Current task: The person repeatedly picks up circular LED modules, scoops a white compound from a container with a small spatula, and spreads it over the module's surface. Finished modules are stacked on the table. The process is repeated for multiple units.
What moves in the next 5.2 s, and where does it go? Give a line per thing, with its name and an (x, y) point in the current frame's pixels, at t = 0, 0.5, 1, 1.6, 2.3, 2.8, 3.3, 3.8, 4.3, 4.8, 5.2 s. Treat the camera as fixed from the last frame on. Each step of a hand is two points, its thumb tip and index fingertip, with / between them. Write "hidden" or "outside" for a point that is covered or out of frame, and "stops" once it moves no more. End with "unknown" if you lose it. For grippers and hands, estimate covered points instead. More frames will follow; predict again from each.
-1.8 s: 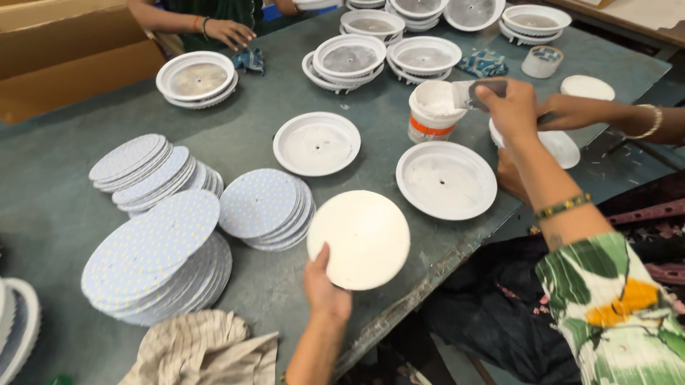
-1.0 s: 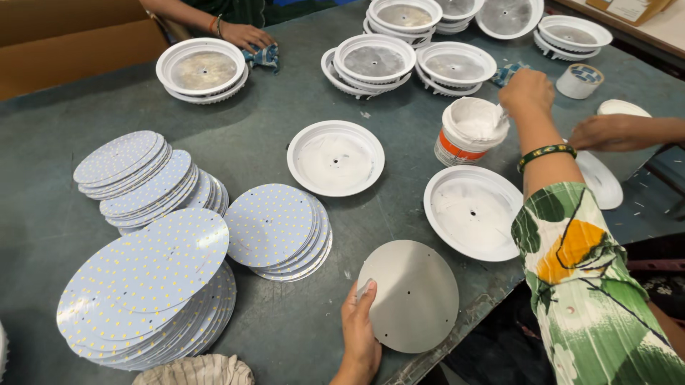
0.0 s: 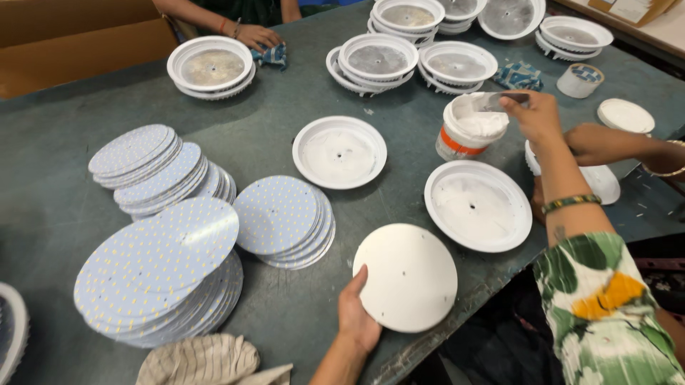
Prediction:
small metal spatula: (497, 102) (381, 243) (395, 260) (386, 268) (368, 257) (377, 270) (387, 265) (395, 279) (387, 324) (377, 270) (380, 329)
round LED board: (405, 277) (386, 266) (383, 277) (383, 296) (370, 298) (373, 299) (376, 298) (371, 298) (368, 299) (367, 296) (363, 294)
left hand: (363, 265)/(384, 257) (343, 261)/(376, 250) (333, 268)/(370, 256) (344, 280)/(361, 253) (335, 283)/(349, 249) (335, 284)/(348, 250) (334, 285)/(347, 252) (333, 286)/(346, 253) (323, 286)/(338, 254) stops
right hand: (498, 101)/(500, 94) (404, 260)/(389, 246) (413, 282)/(395, 268) (414, 282)/(399, 268) (399, 271)/(378, 258) (403, 282)/(381, 271) (409, 277)/(391, 265) (418, 290)/(402, 283) (401, 348)/(389, 332) (403, 279)/(388, 270) (407, 341)/(387, 331)

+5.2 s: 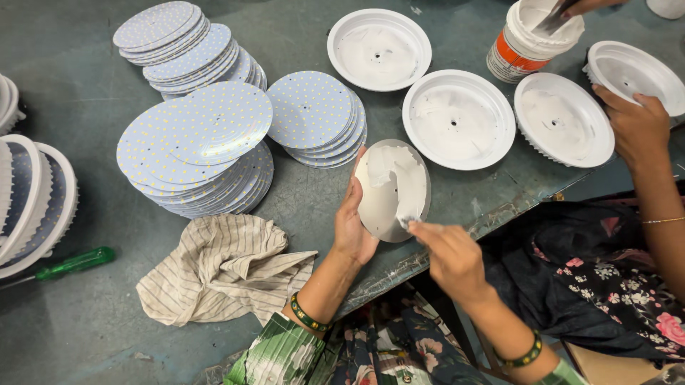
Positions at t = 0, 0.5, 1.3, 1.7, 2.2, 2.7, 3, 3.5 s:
small metal spatula: (407, 222) (389, 166) (367, 196) (391, 238) (392, 170) (393, 234) (402, 239) (512, 191)
round LED board: (392, 190) (392, 195) (384, 195) (389, 195) (393, 195) (387, 193) (387, 191) (430, 105)
left hand: (353, 176)/(366, 150) (359, 179)/(370, 151) (341, 173)/(364, 147) (346, 174)/(365, 147) (355, 175)/(386, 166) (347, 176)/(383, 167) (343, 174)/(379, 164) (392, 99)/(400, 83)
right hand: (432, 236)/(414, 223) (411, 179)/(401, 167) (394, 207)/(375, 197) (419, 246)/(400, 240) (418, 186)/(406, 174) (420, 246)/(403, 236) (433, 250)/(419, 240) (527, 196)/(527, 187)

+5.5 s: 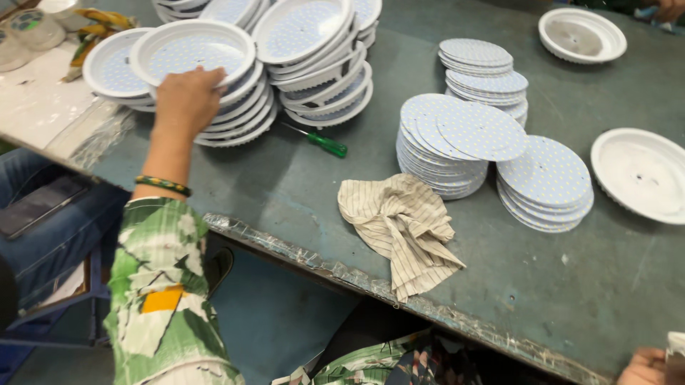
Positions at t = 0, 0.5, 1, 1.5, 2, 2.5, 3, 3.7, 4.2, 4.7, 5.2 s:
small metal spatula: (674, 355) (682, 366) (684, 359) outside (646, 257) (609, 247) (578, 260) (562, 276) (537, 305) (576, 248) (557, 299)
round LED board: (194, 58) (236, 71) hidden hidden hidden hidden hidden hidden hidden hidden hidden
round LED board: (481, 130) (481, 130) (470, 132) (549, 233) (575, 271) (566, 270) (557, 264) (557, 267) (556, 262) (559, 257) (553, 258)
white round lamp housing: (193, 55) (237, 69) hidden hidden hidden hidden hidden hidden hidden hidden hidden
left hand: (224, 88)/(221, 75) (423, 166)/(429, 130) (522, 144)/(529, 117) (518, 214)/(535, 215) (545, 247)/(573, 250) (551, 250)/(576, 248) (547, 245)/(570, 238) (531, 240)/(558, 243) (538, 236)/(551, 216) (545, 237)/(562, 219) (535, 232)/(551, 217)
right hand: outside outside outside outside (650, 281)/(660, 263) (608, 276)/(614, 254) (580, 284)/(584, 266) (559, 303)/(563, 285) (551, 333)/(550, 310) (589, 274)/(589, 255) (582, 321)/(571, 293)

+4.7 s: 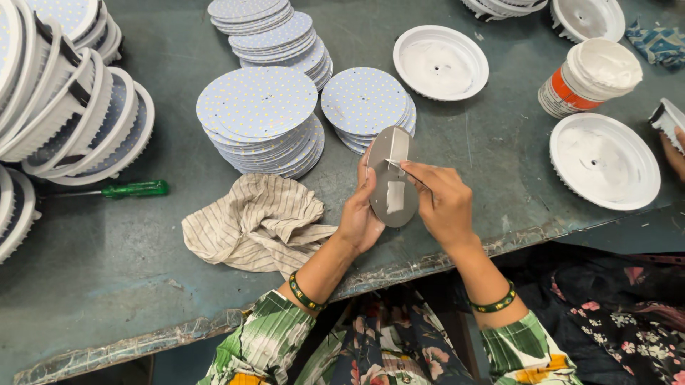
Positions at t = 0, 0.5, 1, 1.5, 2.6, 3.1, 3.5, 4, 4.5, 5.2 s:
small metal spatula: (395, 164) (404, 215) (405, 205) (471, 201) hidden (640, 43) (620, 63) (578, 52) (386, 162) (391, 157)
round LED board: (392, 176) (389, 178) (393, 177) (389, 179) (398, 188) (401, 185) (403, 186) (408, 190) (398, 180) (393, 180)
left hand: (370, 168)/(377, 142) (361, 167)/(370, 144) (364, 168)/(368, 143) (358, 164)/(378, 151) (359, 178)/(386, 168) (363, 173)/(390, 164) (366, 170)/(396, 165) (370, 170)/(401, 164) (363, 167)/(394, 167) (368, 167)/(386, 146)
right hand: (415, 179)/(405, 165) (429, 220)/(409, 205) (424, 222)/(413, 208) (486, 217)/(485, 205) (646, 48)/(656, 44) (643, 45)/(646, 36) (619, 67)/(621, 55) (595, 48)/(589, 41) (405, 183)/(390, 167) (417, 177)/(404, 158)

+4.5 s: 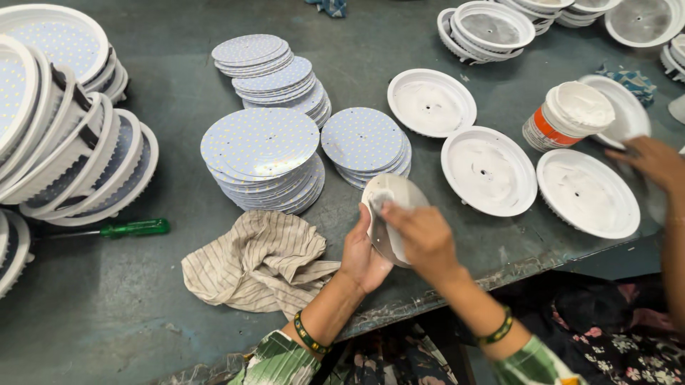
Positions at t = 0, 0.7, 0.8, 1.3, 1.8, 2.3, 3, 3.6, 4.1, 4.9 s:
small metal spatula: (382, 204) (387, 199) (382, 214) (387, 196) (383, 233) (400, 213) (392, 198) (385, 253) (405, 201) (426, 210)
left hand: (359, 208)/(389, 207) (365, 209)/(380, 187) (363, 209)/(378, 188) (362, 206)/(397, 201) (354, 204)/(395, 202) (361, 206)/(398, 204) (363, 206)/(397, 203) (356, 207)/(395, 205) (368, 208)/(403, 208) (365, 207)/(398, 201)
right hand: (401, 224)/(387, 209) (412, 217)/(399, 200) (409, 230)/(395, 214) (414, 204)/(401, 192) (413, 240)/(397, 231) (428, 222)/(412, 209) (424, 211)/(405, 197) (420, 262)/(399, 254) (430, 212)/(419, 201) (452, 223)/(438, 208)

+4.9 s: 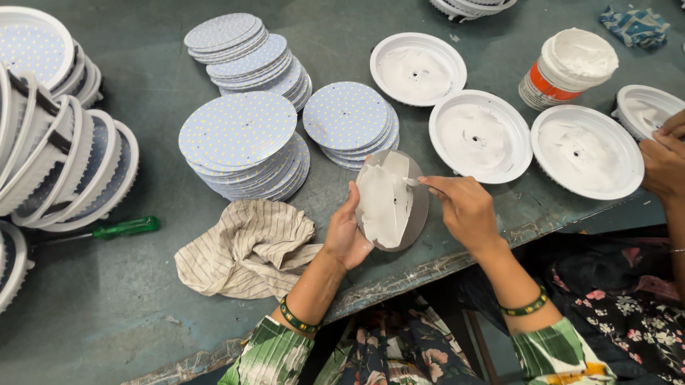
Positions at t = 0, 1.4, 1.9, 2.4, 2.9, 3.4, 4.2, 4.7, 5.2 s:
small metal spatula: (413, 182) (397, 210) (419, 170) (416, 164) (404, 180) (399, 195) (457, 207) (469, 212) (458, 229)
round LED board: (392, 200) (372, 190) (383, 193) (385, 193) (382, 195) (382, 194) (367, 203) (390, 129) (427, 89)
left hand: (350, 183)/(386, 174) (331, 180)/(363, 163) (341, 181)/(377, 169) (344, 183)/(372, 165) (341, 184)/(372, 167) (343, 184)/(370, 165) (305, 184)/(348, 171) (336, 114)/(366, 105) (424, 78)/(428, 73)
right hand: (441, 193)/(424, 179) (418, 216)/(402, 207) (436, 174)/(429, 164) (425, 166)/(421, 157) (427, 181)/(414, 171) (423, 203)/(410, 193) (475, 214)/(473, 209) (489, 214)/(483, 208) (611, 174)/(611, 176)

